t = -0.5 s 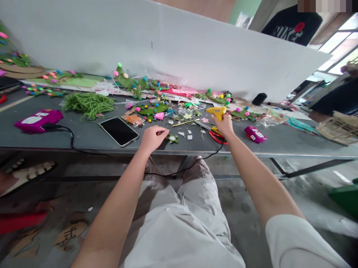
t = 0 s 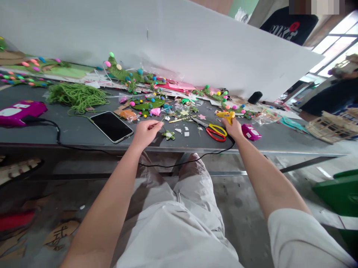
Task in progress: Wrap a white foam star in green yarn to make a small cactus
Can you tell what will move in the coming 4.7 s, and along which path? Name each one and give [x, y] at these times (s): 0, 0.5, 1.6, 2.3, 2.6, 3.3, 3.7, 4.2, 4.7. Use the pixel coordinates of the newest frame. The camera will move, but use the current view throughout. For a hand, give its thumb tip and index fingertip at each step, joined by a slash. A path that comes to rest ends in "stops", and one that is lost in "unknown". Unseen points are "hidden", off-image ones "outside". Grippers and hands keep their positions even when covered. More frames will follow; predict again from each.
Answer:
white foam star wrapped in green yarn: [169, 136] [169, 136] [169, 136] [169, 136] [170, 135] [173, 133] [172, 134] [174, 144] [175, 147]
left hand: [162, 124]/[163, 126] [166, 128]/[165, 129] [171, 132]/[168, 132] [162, 133]/[165, 130] [163, 136]/[164, 134] [168, 133]/[170, 129] [170, 132]/[169, 130] [171, 141]/[173, 137] [173, 143]/[177, 139]
right hand: [224, 119]/[227, 118] [181, 126]/[176, 115] [174, 131]/[169, 127] [171, 131]/[170, 132] [173, 132]/[171, 132] [175, 131]/[175, 131] [174, 133]/[174, 131] [175, 144]/[180, 142] [176, 144]/[182, 144]

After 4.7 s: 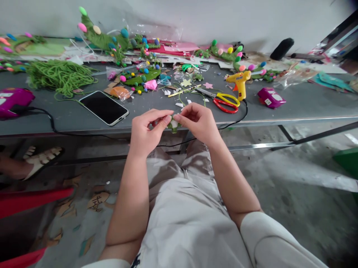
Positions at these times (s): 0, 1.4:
white foam star wrapped in green yarn: [174, 123] [178, 116]
right hand: [174, 118]/[182, 120] [190, 100]/[189, 112]

